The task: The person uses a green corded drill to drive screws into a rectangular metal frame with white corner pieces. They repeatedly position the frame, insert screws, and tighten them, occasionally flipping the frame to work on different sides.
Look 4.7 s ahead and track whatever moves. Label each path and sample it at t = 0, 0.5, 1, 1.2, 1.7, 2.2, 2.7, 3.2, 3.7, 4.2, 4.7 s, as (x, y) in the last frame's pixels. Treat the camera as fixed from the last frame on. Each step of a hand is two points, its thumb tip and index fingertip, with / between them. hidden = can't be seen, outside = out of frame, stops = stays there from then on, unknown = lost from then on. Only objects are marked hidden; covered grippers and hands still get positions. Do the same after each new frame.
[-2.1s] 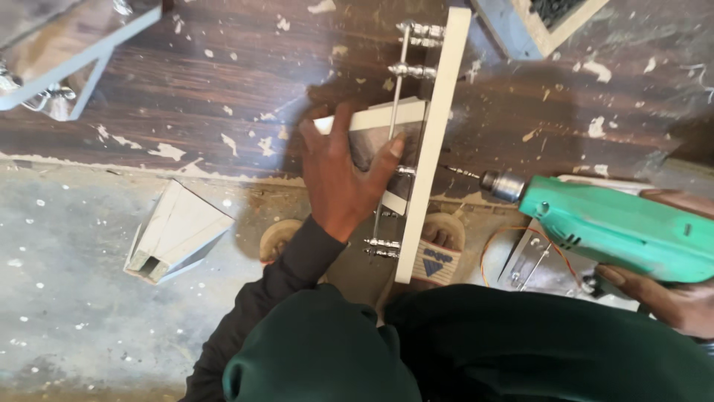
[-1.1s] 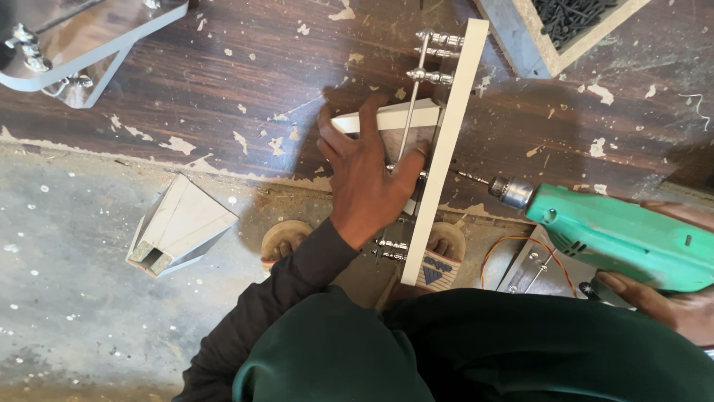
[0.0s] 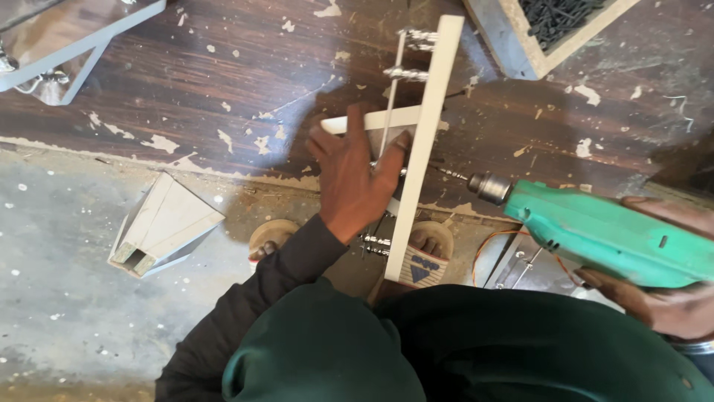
green corded drill: (597, 231) (580, 218) (519, 226) (509, 227) (494, 234) (482, 235) (479, 231) (480, 235) (482, 235) (486, 236) (489, 235)
shelf board with metal rail and white-edged bracket: (415, 148) (419, 150) (388, 160) (379, 158) (388, 160) (372, 151) (363, 148) (367, 148) stops
left hand: (403, 144)/(357, 108) (396, 143)/(365, 119) (373, 143)/(325, 95) (360, 145)/(304, 84) (345, 151)/(276, 82) (335, 147)/(273, 89) (327, 140)/(239, 59) (333, 139)/(266, 81) (331, 140)/(276, 77) (336, 141)/(269, 64) (333, 133)/(269, 69)
right hand: (576, 268)/(607, 216) (572, 260)/(599, 208) (525, 266)/(556, 206) (507, 263)/(533, 214) (496, 267)/(512, 215) (478, 272)/(495, 209) (477, 262)/(487, 206) (479, 268)/(481, 210) (484, 269)/(482, 209) (489, 270)/(482, 224) (493, 271)/(483, 231)

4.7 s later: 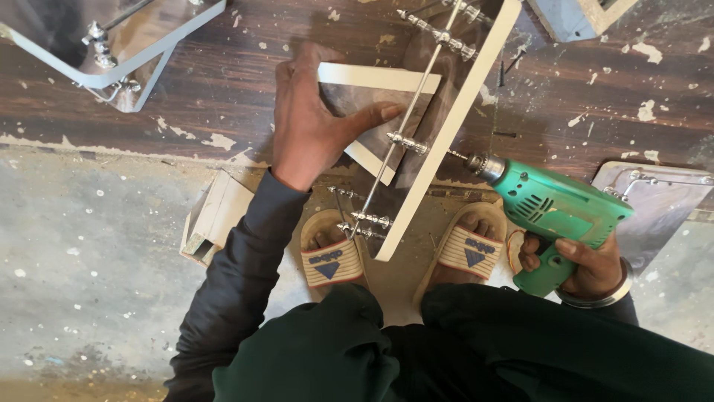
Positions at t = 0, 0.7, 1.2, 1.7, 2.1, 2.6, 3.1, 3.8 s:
left hand: (390, 112)/(327, 53) (391, 109)/(336, 65) (389, 122)/(342, 76) (374, 117)/(335, 82) (363, 114)/(334, 86) (353, 108)/(328, 84) (352, 104)/(332, 86) (360, 118)/(343, 84)
right hand: (564, 244)/(547, 205) (574, 243)/(554, 193) (592, 244)/(557, 187) (592, 243)/(559, 185) (589, 245)/(557, 186) (589, 245)/(561, 186) (591, 246)/(562, 187) (601, 248)/(559, 182)

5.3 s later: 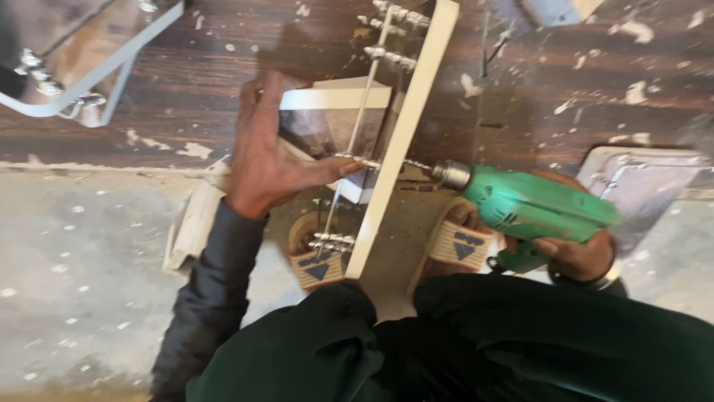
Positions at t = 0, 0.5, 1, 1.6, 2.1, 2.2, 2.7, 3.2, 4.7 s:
green corded drill: (533, 207) (538, 204) (548, 200) (559, 195) (555, 210) (555, 211) (543, 209) (551, 218) (557, 191)
shelf board with metal rail and white-edged bracket: (389, 136) (393, 133) (395, 130) (408, 137) (394, 142) (392, 143) (380, 136) (390, 155) (417, 145)
left hand: (353, 166)/(302, 88) (355, 163)/(291, 68) (356, 164)/(288, 79) (347, 119)/(297, 59) (314, 78)/(316, 108) (308, 76)/(305, 91) (305, 78)/(310, 106) (315, 88)/(318, 114) (330, 103)/(321, 108)
right hand: (539, 246)/(540, 180) (540, 243)/(545, 177) (539, 236)/(550, 172) (567, 234)/(564, 167) (549, 248)/(559, 182) (548, 249)/(558, 183) (535, 247)/(542, 175) (551, 256)/(551, 184) (589, 196)/(560, 167)

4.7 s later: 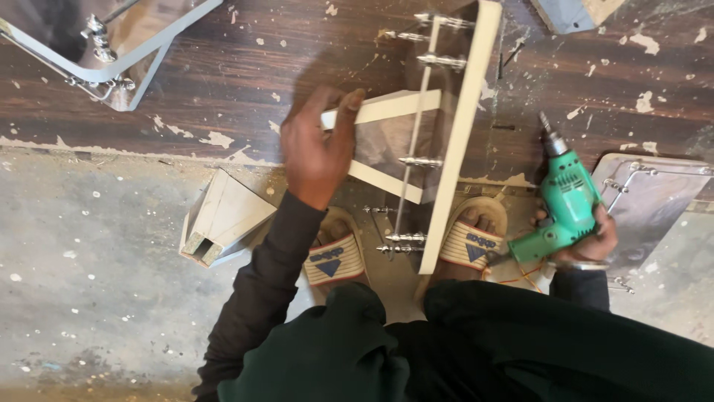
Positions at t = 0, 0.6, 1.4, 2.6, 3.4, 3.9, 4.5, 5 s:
green corded drill: (567, 195) (573, 174) stops
shelf board with metal rail and white-edged bracket: (438, 137) (436, 145) (428, 145) (439, 148) (405, 149) (396, 144) (384, 136) (378, 134)
left hand: (358, 93)/(347, 100) (355, 106)/(343, 97) (352, 110)/(344, 107) (372, 159)/(340, 111) (348, 181)/(333, 103) (401, 171)/(366, 110) (376, 189)/(324, 98) (308, 156)/(297, 141)
right hand: (600, 200)/(570, 173) (432, 254)/(452, 149) (422, 244)/(419, 157) (463, 229)/(461, 164) (415, 205)/(417, 168) (407, 200)/(408, 178) (441, 196)/(436, 196) (444, 80)/(443, 67)

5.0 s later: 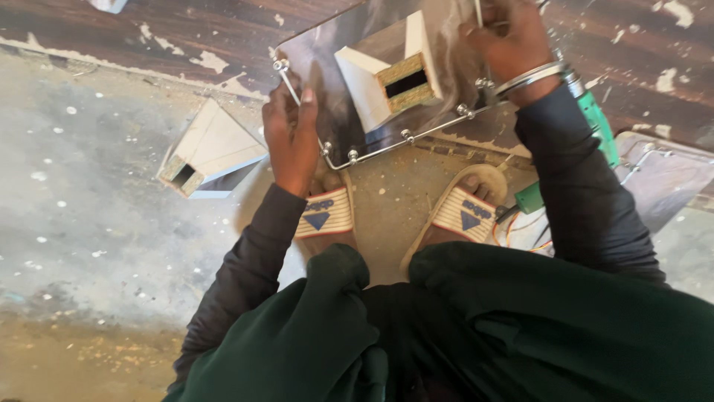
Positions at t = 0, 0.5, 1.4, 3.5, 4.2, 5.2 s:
shelf board with metal rail and white-edged bracket: (388, 76) (409, 47) (434, 84) (403, 82) (413, 77) (407, 76)
left hand: (310, 95)/(299, 80) outside (356, 49)/(344, 31) (341, 69)/(329, 50) (346, 60)/(336, 50) (341, 65)/(337, 51)
right hand: (464, 29)/(466, 14) (503, 47)/(523, 24) (422, 210)/(441, 152) outside (547, 33)/(553, 24) (549, 66)/(573, 40)

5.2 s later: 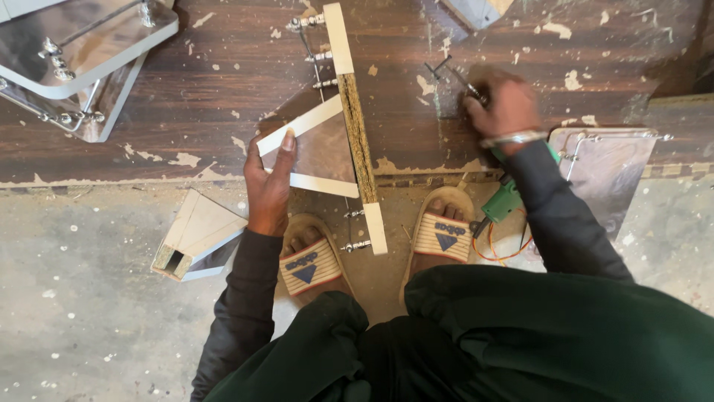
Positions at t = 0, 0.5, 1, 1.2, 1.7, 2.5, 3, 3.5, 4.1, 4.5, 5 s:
green corded drill: (515, 173) (523, 148) (520, 146) (526, 155) (519, 183) (504, 179) (489, 174) (500, 171) (503, 179) (494, 173) (495, 175)
shelf board with metal rail and white-edged bracket: (345, 136) (328, 143) (328, 141) (333, 141) (344, 143) (348, 146) (362, 143) (348, 152) (344, 155) (350, 150) (343, 145)
left hand: (290, 140)/(286, 129) (281, 132)/(278, 127) (281, 130)/(274, 124) (292, 128)/(272, 119) (298, 107)/(275, 119) (322, 112)/(270, 113) (329, 110)/(271, 105) (326, 125)/(255, 107) (323, 123)/(271, 112) (325, 118)/(274, 112) (319, 113)/(278, 113)
right hand: (468, 97)/(480, 73) (501, 164)/(545, 155) (511, 161)/(527, 153) (524, 184)/(524, 168) (535, 221)/(558, 170) (527, 219)/(536, 167) (529, 211)/(511, 170) (526, 215)/(517, 162) (518, 231)/(524, 172) (504, 227)/(506, 164) (509, 231)/(505, 186)

